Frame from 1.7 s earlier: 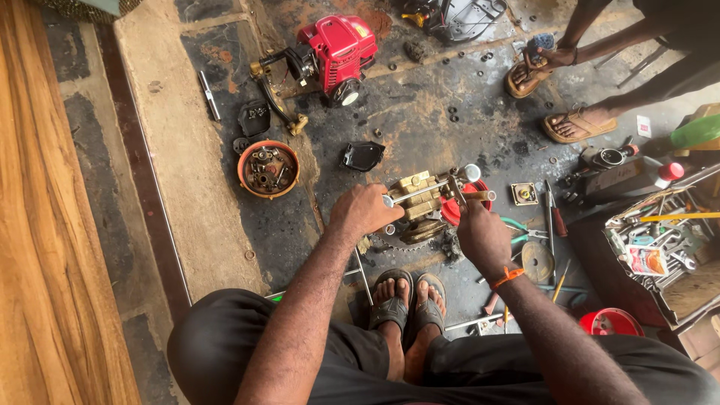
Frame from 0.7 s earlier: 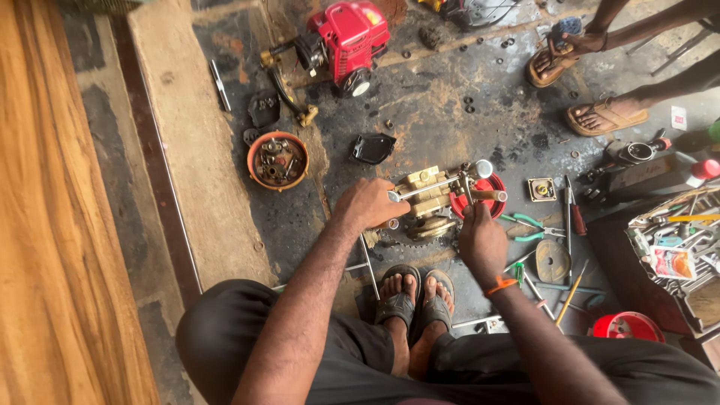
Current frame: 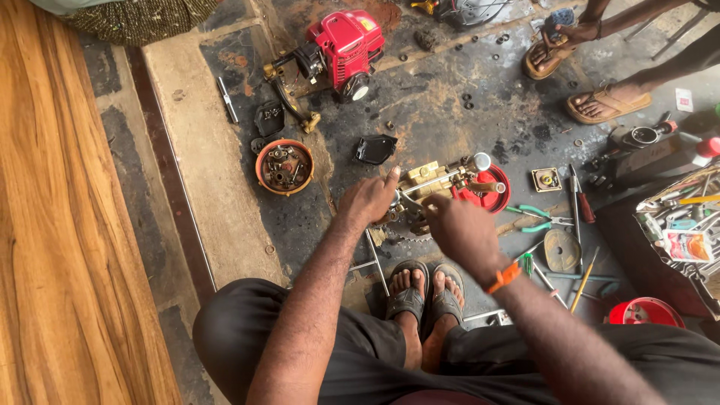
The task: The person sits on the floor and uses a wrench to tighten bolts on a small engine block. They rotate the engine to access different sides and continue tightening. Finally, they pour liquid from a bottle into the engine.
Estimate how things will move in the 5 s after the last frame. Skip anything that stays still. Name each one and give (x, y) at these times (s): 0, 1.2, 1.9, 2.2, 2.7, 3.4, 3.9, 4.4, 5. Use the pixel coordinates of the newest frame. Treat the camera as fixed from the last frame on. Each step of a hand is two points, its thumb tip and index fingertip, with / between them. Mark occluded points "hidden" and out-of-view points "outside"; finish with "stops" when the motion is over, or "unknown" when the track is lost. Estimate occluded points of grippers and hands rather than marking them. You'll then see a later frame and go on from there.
brass pump engine block: (429, 188) (418, 201) (425, 194) (426, 193) (424, 197) (427, 198) (495, 247) (446, 272) (419, 198)
left hand: (392, 168)/(385, 186) (390, 185)/(382, 191) (401, 194)/(384, 189) (387, 166)/(365, 150) (236, 306)/(192, 299) (269, 274)/(227, 253) (443, 286)/(513, 200) (420, 317)/(423, 239) (428, 229)/(396, 178)
right hand: (427, 210)/(428, 206) (371, 115)/(387, 129) (464, 260)/(474, 271) (468, 218)/(464, 222) (422, 213)/(446, 216) (434, 220)/(439, 214) (518, 220)/(496, 217) (467, 227)/(436, 232) (467, 213)/(454, 220)

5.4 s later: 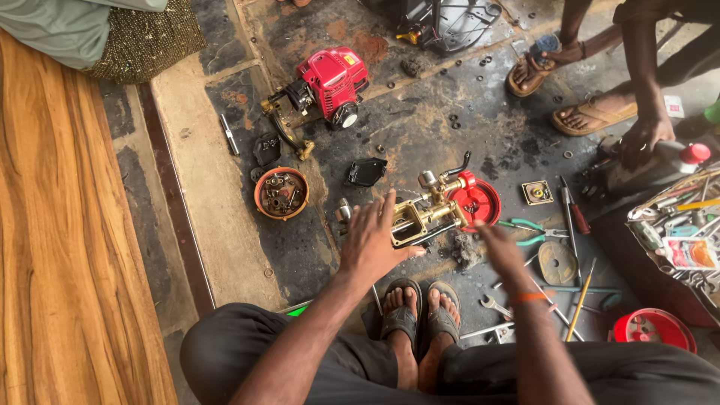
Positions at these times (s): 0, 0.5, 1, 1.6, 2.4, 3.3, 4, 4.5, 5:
grey plastic oil bottle: (652, 170) (652, 170) (652, 170) (652, 170) (652, 170) (652, 170) (583, 115) (642, 147) (560, 366)
left hand: (426, 254)/(388, 187) (216, 334)/(178, 316) (246, 344)/(218, 332) (252, 309)/(231, 305) (316, 188)/(310, 176) (286, 176)/(281, 158) (290, 179)/(288, 170) (413, 215)/(399, 185) (587, 287)/(523, 242)
right hand: (480, 223)/(478, 230) (651, 291)/(624, 277) (680, 293)/(640, 281) outside/(686, 192) (604, 154)/(611, 155) (613, 157)/(607, 160) (554, 155)/(607, 131) (578, 179)/(627, 151) (537, 266)/(575, 252)

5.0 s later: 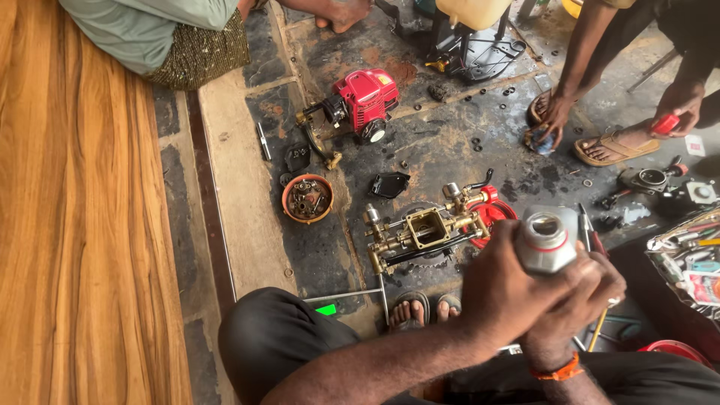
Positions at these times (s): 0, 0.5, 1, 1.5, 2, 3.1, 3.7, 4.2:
grey plastic oil bottle: (546, 250) (525, 272) (529, 250) (538, 246) (500, 233) (464, 222) stops
left hand: (586, 275)/(530, 238) (532, 307)/(520, 242) (404, 239)/(395, 204) (419, 224)/(422, 217) (430, 256)/(417, 205) stops
right hand: (543, 263)/(579, 251) (528, 308)/(538, 254) (537, 290)/(559, 234) (544, 279)/(576, 234) (512, 266)/(541, 228) (485, 248)/(493, 208) stops

